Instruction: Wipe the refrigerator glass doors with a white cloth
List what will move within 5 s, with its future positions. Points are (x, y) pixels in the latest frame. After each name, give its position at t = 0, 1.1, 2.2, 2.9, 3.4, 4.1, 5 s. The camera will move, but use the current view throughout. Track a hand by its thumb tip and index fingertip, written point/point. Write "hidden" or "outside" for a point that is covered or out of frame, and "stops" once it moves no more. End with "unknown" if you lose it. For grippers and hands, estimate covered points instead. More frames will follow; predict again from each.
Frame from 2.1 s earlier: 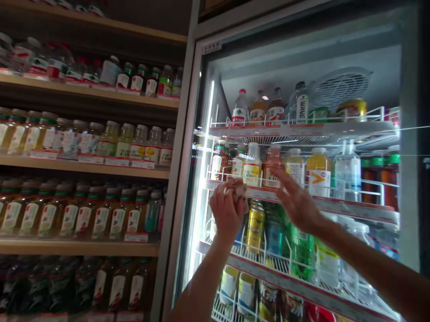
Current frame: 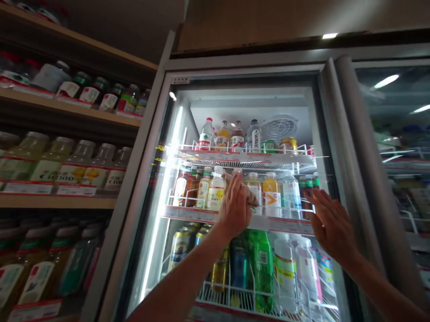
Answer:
white cloth: (246, 194) (197, 188) (190, 167) (246, 193) (218, 202) (190, 193) (252, 181)
left hand: (242, 198)/(245, 184) (218, 196)/(209, 177) (211, 182)/(207, 166) (254, 221)/(255, 201) (223, 227)/(224, 207) (204, 218)/(203, 198) (252, 204)/(256, 185)
right hand: (312, 213)/(307, 195) (311, 210)/(318, 189) (312, 211)/(315, 191) (308, 211)/(315, 191) (312, 213)/(315, 192) (313, 212)/(314, 194) (296, 213)/(310, 191)

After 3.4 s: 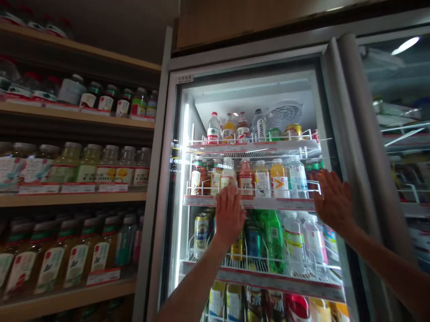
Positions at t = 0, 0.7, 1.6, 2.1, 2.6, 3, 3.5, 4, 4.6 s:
white cloth: (231, 189) (207, 182) (259, 168) (241, 163) (235, 165) (280, 179) (223, 163) (236, 168) (240, 185)
left hand: (238, 208)/(237, 192) (221, 202)/(219, 186) (261, 188)/(264, 171) (246, 182)/(248, 166) (240, 184)/(241, 168) (277, 197)/(284, 182) (236, 184)/(235, 168) (243, 188)/(243, 171) (238, 203)/(240, 186)
right hand: (315, 191)/(317, 174) (315, 191)/(316, 175) (300, 192)/(312, 173) (301, 192)/(313, 173) stops

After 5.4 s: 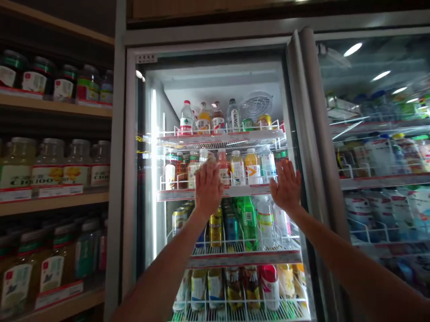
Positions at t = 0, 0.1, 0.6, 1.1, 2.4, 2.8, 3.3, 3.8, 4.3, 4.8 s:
white cloth: (210, 163) (230, 167) (244, 159) (241, 162) (165, 158) (162, 163) (152, 181) (161, 187) (161, 183) (162, 175)
left hand: (220, 187)/(218, 170) (234, 188)/(236, 173) (241, 178)/(246, 164) (238, 179)/(244, 165) (188, 171)/(183, 157) (186, 179)/(182, 163) (178, 194)/(169, 179) (182, 201)/(175, 187) (187, 198)/(181, 182) (184, 189)/(178, 174)

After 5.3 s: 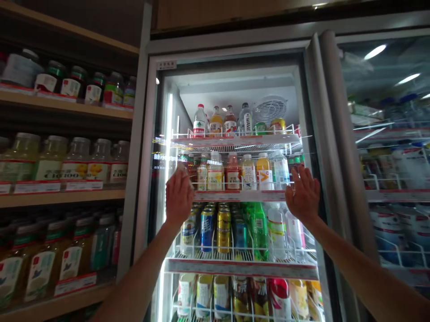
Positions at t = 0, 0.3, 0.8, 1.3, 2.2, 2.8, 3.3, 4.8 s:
white cloth: (181, 172) (224, 168) (233, 158) (246, 164) (233, 156) (274, 144) (302, 168) (320, 198)
left hand: (197, 190)/(194, 176) (230, 190)/(229, 174) (234, 178)/(237, 162) (241, 181)/(239, 165) unknown
right hand: (288, 185)/(293, 169) (288, 185)/(293, 169) (287, 185)/(292, 168) (252, 185)/(246, 170) (238, 171)/(231, 159) (268, 161)/(266, 147) (282, 184)/(286, 167) (293, 216)/(304, 200)

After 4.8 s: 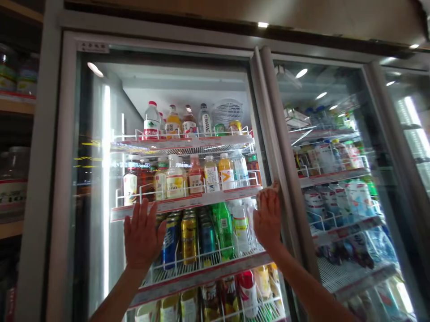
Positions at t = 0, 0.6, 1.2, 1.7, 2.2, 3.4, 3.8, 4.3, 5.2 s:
white cloth: (268, 193) (208, 222) (243, 206) (269, 214) (241, 199) (219, 210) (213, 215) (200, 223) (212, 208)
right hand: (250, 213)/(256, 197) (216, 243)/(207, 225) (242, 228)/(238, 211) (263, 239)/(264, 222) (237, 227)/(233, 209) (230, 221)/(216, 209) (225, 228)/(210, 218) (212, 233)/(197, 227) (227, 215)/(212, 208)

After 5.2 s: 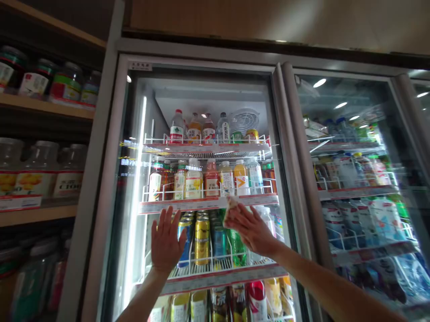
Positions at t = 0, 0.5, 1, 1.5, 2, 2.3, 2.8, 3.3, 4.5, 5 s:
white cloth: (230, 211) (233, 199) (259, 172) (245, 176) (224, 189) (218, 202) (228, 204) (244, 205) (246, 223) (233, 228)
right hand: (245, 219)/(231, 210) (244, 210)/(231, 201) (259, 187)/(253, 174) (250, 191)/(241, 178) (233, 198)/(219, 189) (232, 211)/(216, 205) (241, 213)/(227, 206) (252, 223)/(240, 214) (252, 246)/(245, 229) (243, 250)/(233, 232)

